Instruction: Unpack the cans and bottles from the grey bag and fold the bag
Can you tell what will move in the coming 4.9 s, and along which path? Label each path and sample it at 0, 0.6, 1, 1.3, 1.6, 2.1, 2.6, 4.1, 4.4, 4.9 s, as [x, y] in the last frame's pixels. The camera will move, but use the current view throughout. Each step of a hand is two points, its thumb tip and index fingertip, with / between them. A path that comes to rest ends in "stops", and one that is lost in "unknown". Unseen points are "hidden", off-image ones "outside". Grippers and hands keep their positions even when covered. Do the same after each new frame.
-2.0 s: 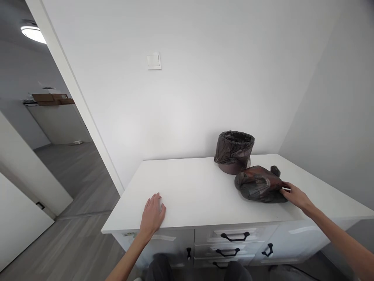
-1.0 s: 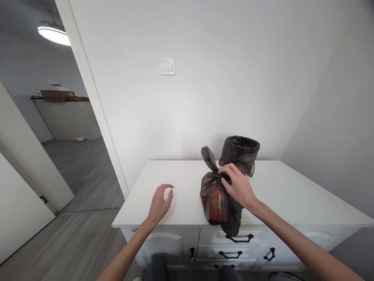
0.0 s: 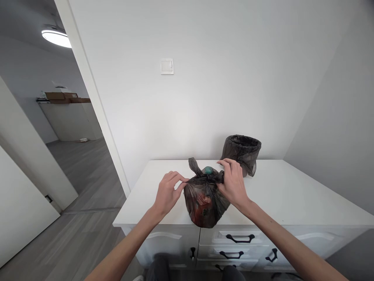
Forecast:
grey plastic bag: [205, 199] [201, 183] [204, 181] [204, 179] [202, 183] [203, 188] [202, 189] [199, 195] [200, 195] [196, 197]
orange soda can: hidden hidden hidden hidden hidden hidden [179, 193] hidden [172, 184] [142, 185]
left hand: [186, 183]/[188, 184] [173, 168]/[173, 171] [198, 178]/[199, 171] [201, 183]/[199, 179] [183, 184]/[182, 191] [185, 205]/[183, 200] [178, 207]/[185, 206] unknown
right hand: [222, 179]/[217, 164] [228, 167]/[221, 164] [227, 158]/[219, 164] [227, 158]/[218, 162] [227, 162]/[219, 164] [230, 166]/[222, 168] [228, 170]/[220, 172] [224, 189]/[221, 186] [225, 192]/[220, 189] [223, 193]/[219, 190]

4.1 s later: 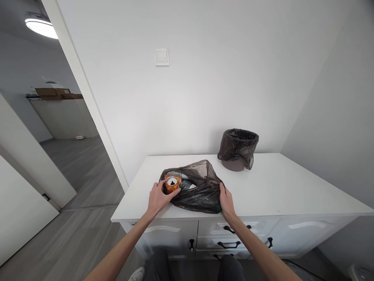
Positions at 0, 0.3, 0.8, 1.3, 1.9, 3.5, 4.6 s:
orange soda can: hidden [168, 179] [138, 181] [141, 179] [150, 176] stops
orange soda can: hidden hidden [172, 181] [172, 181] [174, 181] [130, 188] [139, 183]

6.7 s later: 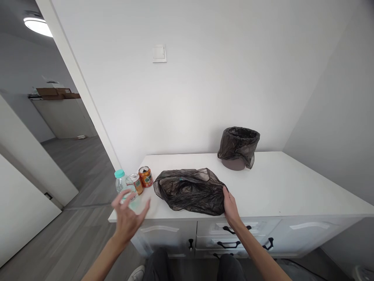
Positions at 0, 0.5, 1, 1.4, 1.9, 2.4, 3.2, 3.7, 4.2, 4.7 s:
grey plastic bag: [191, 192] [196, 189] [195, 190] [196, 192] [206, 195] [205, 195] [207, 197] [200, 179] [198, 223] [204, 221]
clear bottle with teal cap: hidden [182, 175] [180, 176] [185, 173] [159, 149] [153, 161] stops
left hand: [146, 197]/[134, 188] [179, 182]/[185, 171] [175, 182]/[175, 171] [182, 172]/[180, 168] [157, 136]/[153, 132] [154, 149]/[151, 148] [179, 180]/[179, 177] [157, 178]/[162, 176] [162, 188]/[166, 189] [173, 191]/[181, 177]
right hand: [225, 188]/[219, 184] [226, 188]/[221, 183] [226, 187]/[220, 183] [227, 187]/[220, 184] [242, 185]/[235, 184] [240, 184]/[234, 183] [235, 182]/[236, 180] [242, 218]/[243, 214] [218, 211]/[212, 201] [217, 186]/[213, 174]

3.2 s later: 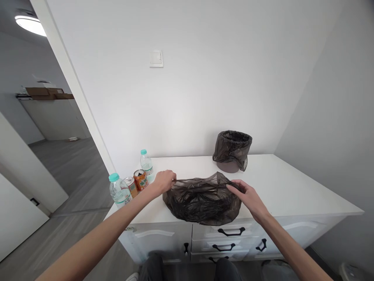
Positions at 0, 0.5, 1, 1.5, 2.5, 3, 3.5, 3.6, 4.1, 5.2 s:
grey plastic bag: [202, 200] [196, 182] [194, 226] [199, 225] [206, 215] [210, 211] [194, 203] [192, 201] [193, 199] [193, 207]
left hand: [175, 184]/[175, 180] [153, 181]/[158, 180] [158, 192]/[162, 193] [169, 195]/[177, 180] [188, 231]/[197, 217] [199, 235]/[210, 219] [165, 195]/[167, 185] [165, 195]/[165, 179] [184, 201]/[185, 187] unknown
right hand: [229, 185]/[230, 182] [235, 220]/[237, 216] [213, 214]/[207, 204] [212, 188]/[209, 178] [247, 221]/[225, 204] [252, 222]/[230, 207] [228, 204]/[225, 206] [223, 199]/[222, 203] [222, 200]/[223, 201] [196, 205]/[190, 193]

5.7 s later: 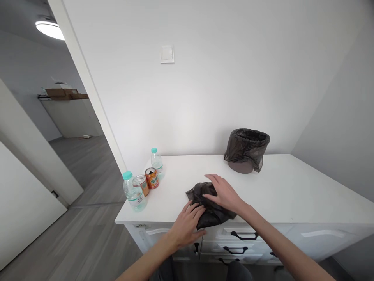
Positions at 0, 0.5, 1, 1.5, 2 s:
grey plastic bag: [210, 205] [211, 205] [215, 199] [213, 203] [270, 189]
left hand: [207, 236]/[210, 211] [197, 197]/[200, 193] [209, 208]/[214, 198] [192, 196]/[194, 188] [193, 198]/[193, 192]
right hand: [206, 198]/[204, 180] [218, 202]/[217, 198] [213, 207]/[207, 194] [204, 215]/[201, 200] [261, 197]/[256, 186]

